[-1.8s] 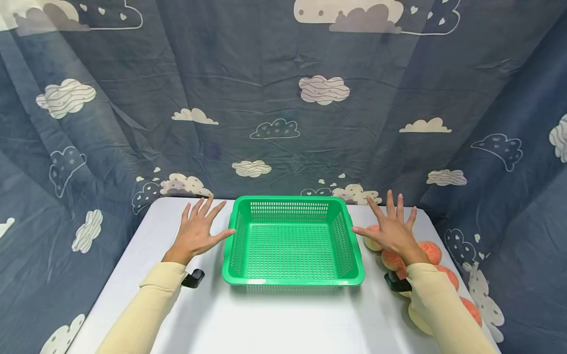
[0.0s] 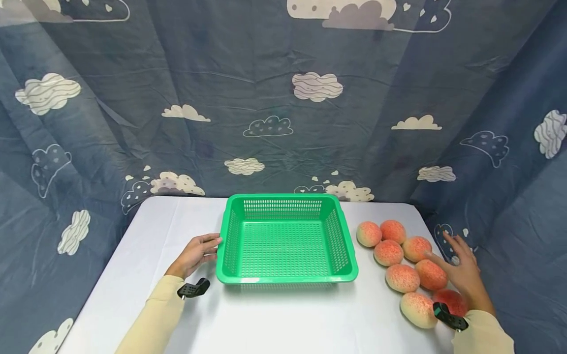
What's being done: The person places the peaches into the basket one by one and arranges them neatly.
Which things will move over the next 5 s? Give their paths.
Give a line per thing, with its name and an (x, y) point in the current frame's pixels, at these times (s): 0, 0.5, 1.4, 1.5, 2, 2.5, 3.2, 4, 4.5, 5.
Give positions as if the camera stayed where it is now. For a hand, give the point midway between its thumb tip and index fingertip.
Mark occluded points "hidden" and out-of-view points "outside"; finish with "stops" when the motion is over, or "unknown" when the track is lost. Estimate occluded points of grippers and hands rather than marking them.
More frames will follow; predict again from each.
red-orange peach: (450, 303) (450, 303) (449, 304) (449, 304) (450, 304) (450, 290) (390, 241) (324, 212) (298, 209) (275, 209)
right hand: (444, 241) (458, 271) (457, 296) (457, 298) (459, 296) (456, 280) (397, 235) (333, 208) (306, 206) (283, 206)

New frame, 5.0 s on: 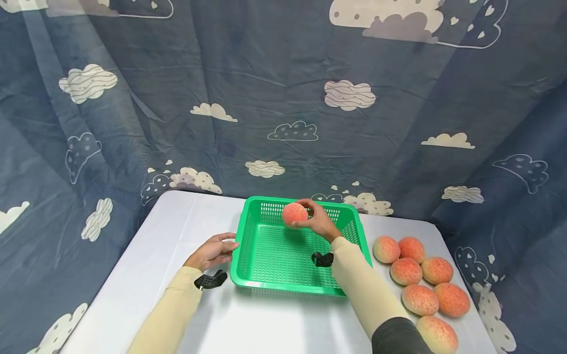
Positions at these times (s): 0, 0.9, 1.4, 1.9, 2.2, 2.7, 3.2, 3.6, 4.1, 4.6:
red-orange peach: (295, 215) (269, 226) stops
right hand: (301, 212) (277, 224) (272, 224) (281, 220) (290, 220) (322, 227) (367, 235) (403, 247) (430, 276) (436, 291)

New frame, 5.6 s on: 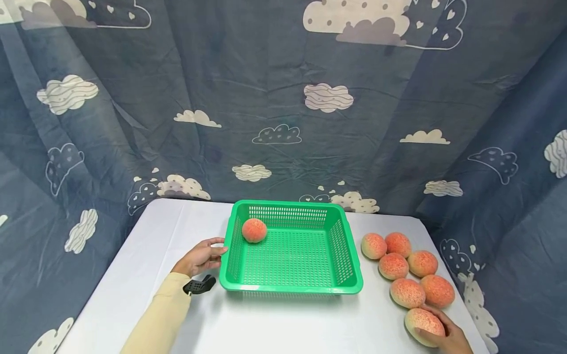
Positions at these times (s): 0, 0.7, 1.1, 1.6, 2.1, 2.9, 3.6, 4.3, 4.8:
pale yellow peach with pink blush: (424, 326) (425, 327) (420, 314) (404, 286) (386, 260) (342, 227) (306, 221) (287, 226) (278, 233)
right hand: (422, 314) (424, 318) (422, 302) (409, 273) (390, 250) (346, 221) (311, 217) (292, 224) (283, 230)

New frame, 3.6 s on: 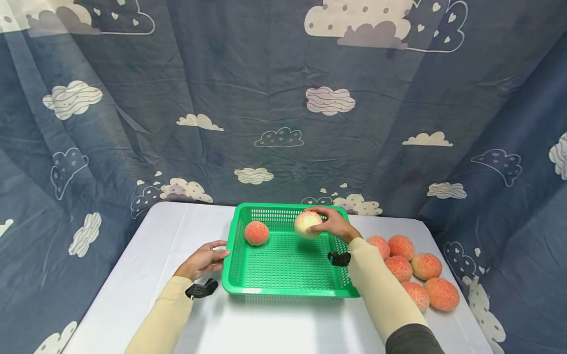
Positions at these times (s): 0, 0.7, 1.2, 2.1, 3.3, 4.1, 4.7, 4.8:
pale yellow peach with pink blush: (308, 224) (290, 229) (280, 235) stops
right hand: (313, 219) (294, 226) (285, 232) (296, 229) (379, 246) (412, 274) (411, 287) (412, 289)

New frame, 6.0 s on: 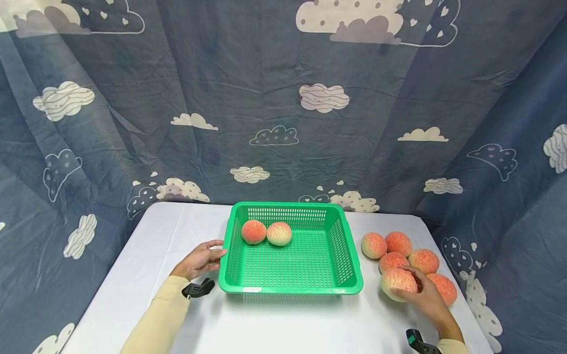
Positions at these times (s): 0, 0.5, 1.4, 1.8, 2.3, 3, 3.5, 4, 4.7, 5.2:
speckled pink and yellow peach: (399, 284) (388, 262) (346, 232) (327, 227) (311, 224) (303, 233) stops
right hand: (402, 274) (390, 253) (351, 228) (332, 222) (316, 220) (307, 229) (309, 229) (322, 224) (362, 226) (399, 238)

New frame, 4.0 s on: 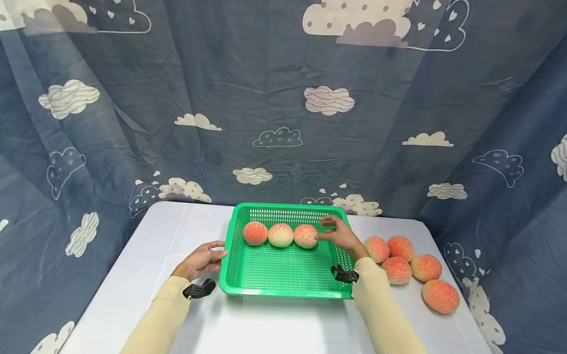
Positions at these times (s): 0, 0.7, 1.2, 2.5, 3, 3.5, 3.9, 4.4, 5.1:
speckled orange-pink peach: (440, 296) (440, 296) (440, 296) hidden (438, 305) (438, 304) (431, 291) (403, 269) (363, 245)
right hand: (325, 227) (365, 230) (402, 243) unknown

